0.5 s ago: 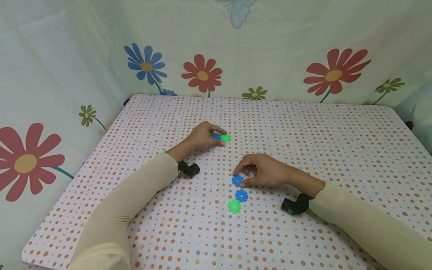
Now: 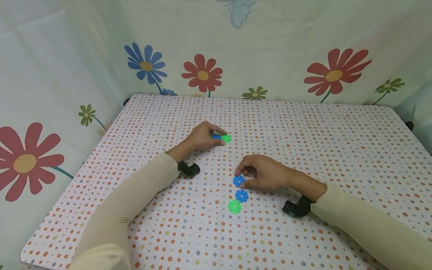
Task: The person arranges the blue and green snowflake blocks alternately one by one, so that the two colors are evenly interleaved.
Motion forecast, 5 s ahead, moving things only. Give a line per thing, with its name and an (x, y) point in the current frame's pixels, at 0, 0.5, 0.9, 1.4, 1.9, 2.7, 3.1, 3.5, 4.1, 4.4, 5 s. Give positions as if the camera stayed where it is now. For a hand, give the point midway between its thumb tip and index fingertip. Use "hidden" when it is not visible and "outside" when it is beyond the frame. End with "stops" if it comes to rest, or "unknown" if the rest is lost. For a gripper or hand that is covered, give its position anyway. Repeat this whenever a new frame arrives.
blue snowflake block: (239, 181) (239, 181) (240, 181) (241, 178) (240, 175) (242, 139) (239, 137) (236, 138) (236, 138) (233, 143) (232, 143)
right hand: (248, 182) (248, 183) (249, 182) (249, 179) (249, 174) (252, 138) (248, 136) (246, 137) (246, 137) (246, 137) (242, 144)

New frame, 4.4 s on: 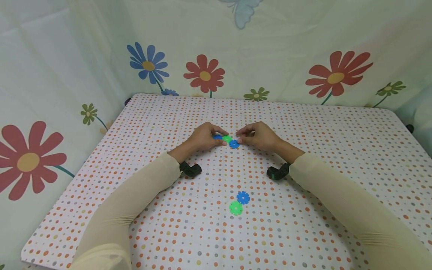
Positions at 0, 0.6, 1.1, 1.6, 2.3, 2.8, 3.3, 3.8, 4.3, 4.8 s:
right hand: (247, 138) (243, 144) (243, 146) (245, 140) stops

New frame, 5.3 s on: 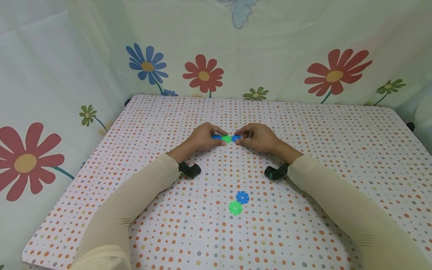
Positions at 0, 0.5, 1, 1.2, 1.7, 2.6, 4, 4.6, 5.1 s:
left hand: (236, 139) (236, 139) (236, 139) (236, 138) (240, 137) (247, 137) stops
right hand: (245, 138) (245, 139) (245, 137) (247, 136) (254, 152) (249, 192) (243, 212) stops

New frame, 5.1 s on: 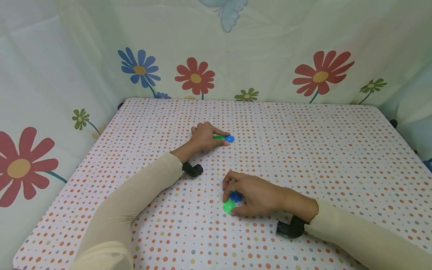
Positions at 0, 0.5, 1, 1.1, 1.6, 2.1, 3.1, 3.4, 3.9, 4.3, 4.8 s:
green snowflake block: (229, 206) (230, 206) (231, 205) (231, 205) (232, 206) (233, 207) (233, 211) (233, 206) (238, 174) (247, 147) (246, 137)
right hand: (237, 209) (238, 208) (238, 209) (238, 210) (238, 209) (240, 211) (240, 214) (240, 208) (247, 174) (256, 147) (255, 137)

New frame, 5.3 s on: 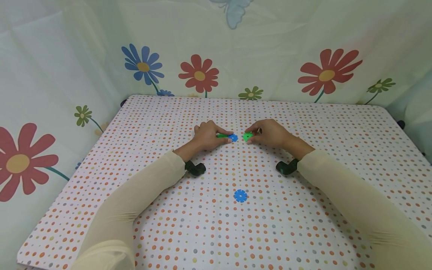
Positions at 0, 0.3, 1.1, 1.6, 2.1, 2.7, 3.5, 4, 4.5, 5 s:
right hand: (256, 137) (255, 137) (252, 137) (252, 138) (251, 138) (252, 137) (252, 137) (252, 135) (253, 148) (246, 199)

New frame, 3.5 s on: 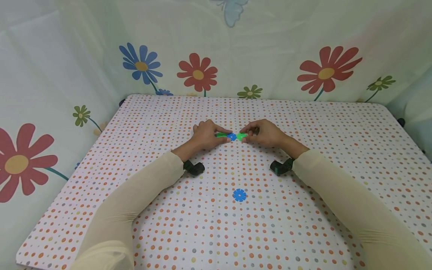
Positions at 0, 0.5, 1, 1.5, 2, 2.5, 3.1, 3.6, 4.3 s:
chain of interlocked blue and green snowflake blocks: (219, 135) (219, 135) (219, 135) (219, 135) (226, 134) (201, 137) stops
left hand: (241, 135) (241, 136) (241, 136) (240, 136) (248, 132) (254, 134) stops
right hand: (251, 136) (251, 134) (252, 147) (245, 198) (246, 197) (246, 198) (247, 198) (248, 199) (251, 194)

